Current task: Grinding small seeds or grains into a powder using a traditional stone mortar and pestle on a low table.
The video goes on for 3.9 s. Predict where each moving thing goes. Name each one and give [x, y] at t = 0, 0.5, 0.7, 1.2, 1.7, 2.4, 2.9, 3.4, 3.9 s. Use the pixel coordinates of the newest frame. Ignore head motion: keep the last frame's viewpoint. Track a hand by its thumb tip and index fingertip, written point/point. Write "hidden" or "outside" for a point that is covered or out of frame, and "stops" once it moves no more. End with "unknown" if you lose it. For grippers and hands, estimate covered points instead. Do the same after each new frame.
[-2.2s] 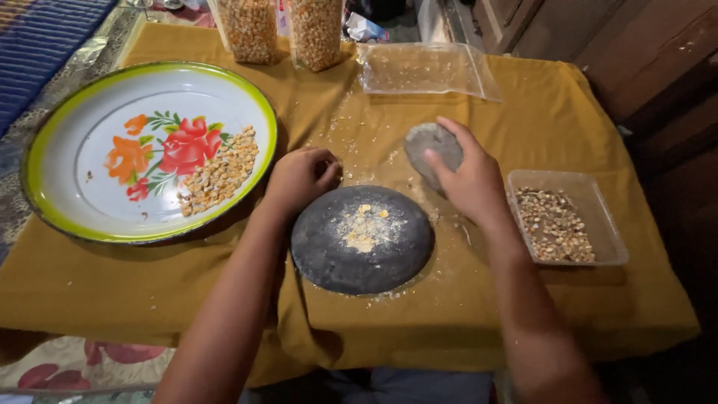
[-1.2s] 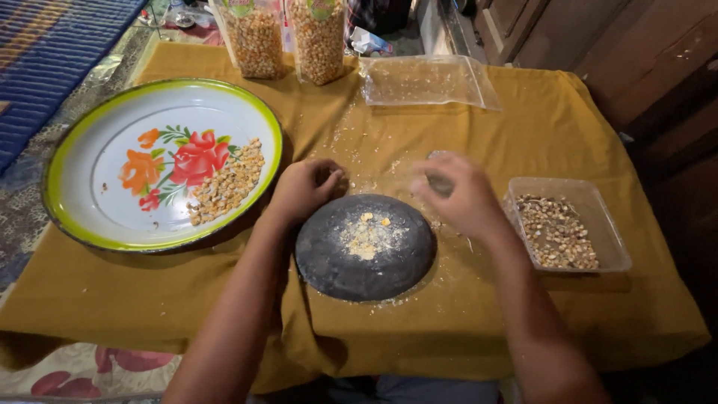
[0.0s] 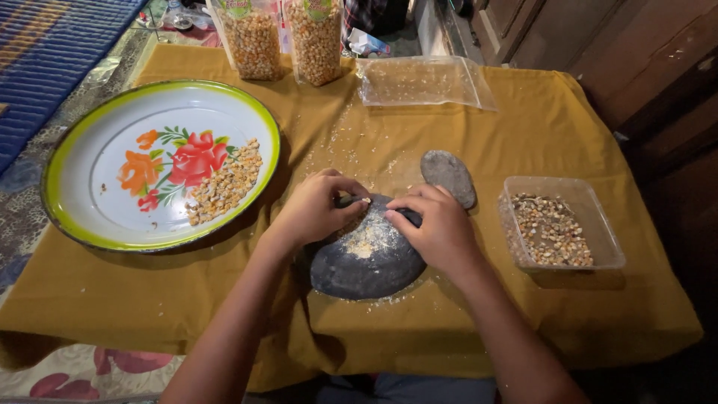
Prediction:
left hand: [366, 206]/[368, 199] [338, 200]/[340, 194] [279, 185]/[278, 181] [186, 209]/[183, 212] [282, 186]/[286, 177] [340, 177]/[341, 176] stops
right hand: [389, 215]/[389, 208] [386, 209]/[387, 207] [338, 195]/[338, 190] [225, 192]/[236, 201] [383, 150]/[378, 145] [438, 165]/[443, 149] stops

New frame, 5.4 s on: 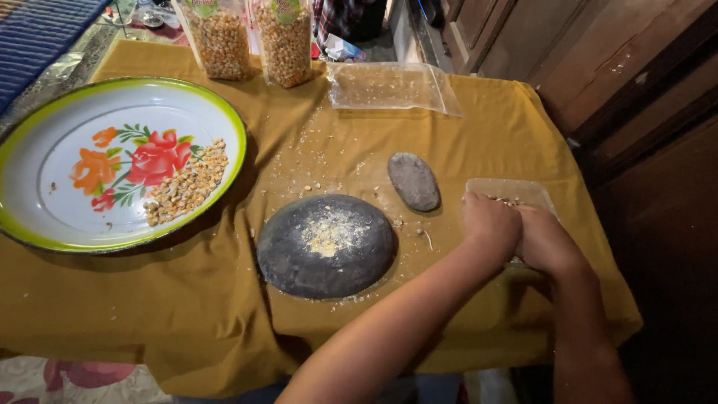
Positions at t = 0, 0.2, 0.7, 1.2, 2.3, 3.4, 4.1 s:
left hand: [506, 218]/[501, 225] [503, 215]/[499, 223] [506, 212]/[503, 213] [507, 214]/[504, 213] [345, 218]/[334, 210] [331, 223]/[326, 214] [354, 226]/[349, 215]
right hand: [510, 226]/[502, 232] [507, 228]/[506, 232] [504, 235]/[502, 230] [510, 230]/[508, 230] [363, 225]/[359, 219] [363, 224]/[358, 221] [369, 222]/[363, 218]

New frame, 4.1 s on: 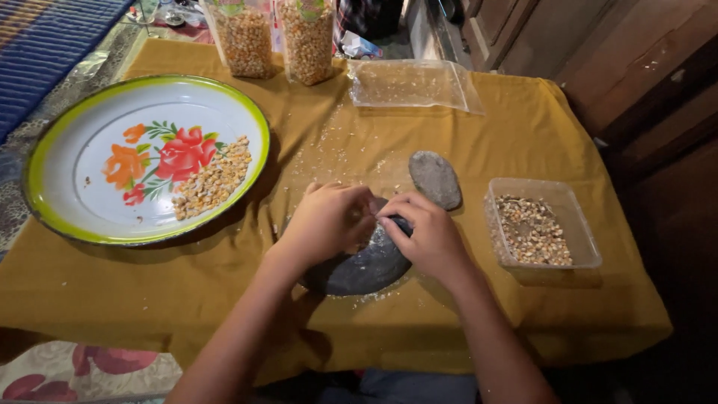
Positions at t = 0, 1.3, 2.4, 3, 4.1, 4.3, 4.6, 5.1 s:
small grey oval pestle stone: [434, 181] [428, 179] [399, 199] [399, 199] [388, 213] [389, 207] [390, 197] [376, 203]
left hand: [372, 224]/[367, 212] [332, 170]/[333, 170] stops
right hand: [387, 220]/[381, 216] [412, 190]/[444, 162] [392, 216]/[392, 168] [393, 221]/[394, 169] [385, 228]/[377, 187] [387, 224]/[382, 176] [383, 211]/[383, 164] [368, 219]/[362, 175]

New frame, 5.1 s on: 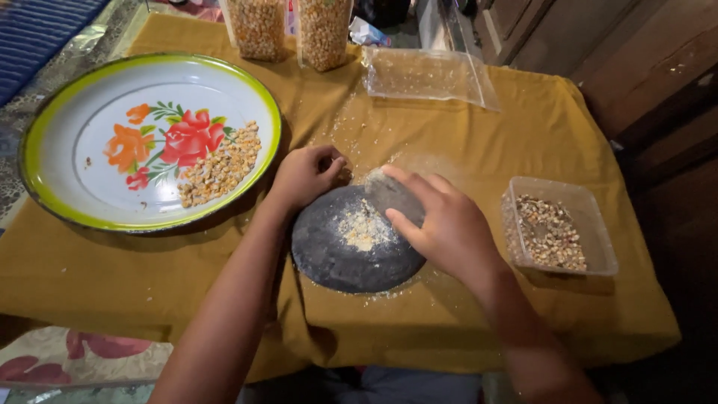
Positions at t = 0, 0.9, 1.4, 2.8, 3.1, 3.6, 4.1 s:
small grey oval pestle stone: [396, 199] [385, 204] [388, 198] [453, 173] stops
left hand: [346, 161]/[345, 163] [345, 160]/[342, 169] [346, 161]/[345, 164] [347, 162]/[346, 162] [347, 162]/[348, 163] [353, 165]/[358, 160] [404, 224]/[396, 216]
right hand: [388, 215]/[383, 168] [378, 222]/[371, 178] [382, 217]/[375, 170] [448, 172]/[463, 146] [455, 179]/[472, 155] [422, 204]/[424, 197] [419, 198]/[423, 194]

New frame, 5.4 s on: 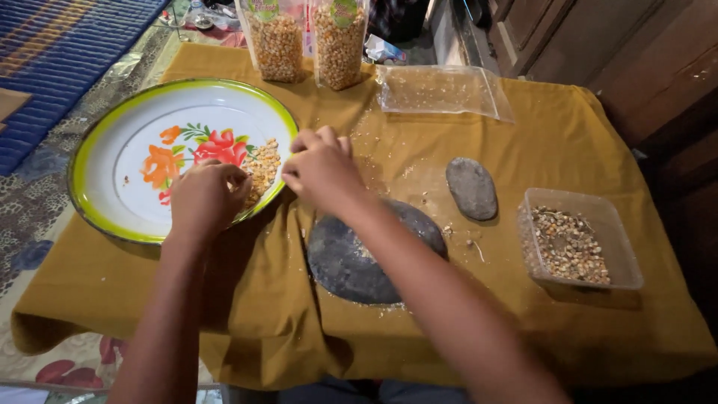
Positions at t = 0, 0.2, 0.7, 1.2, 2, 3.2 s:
left hand: [248, 185]/[244, 181] [247, 187]/[245, 185] [340, 185]/[345, 181] [356, 176]/[356, 177] [359, 177]/[357, 178] [572, 267]/[566, 251]
right hand: [287, 178]/[290, 177] [277, 172]/[279, 174] [432, 162]/[430, 155] [447, 190]/[447, 178] [446, 193]/[445, 181] [586, 278]/[600, 272]

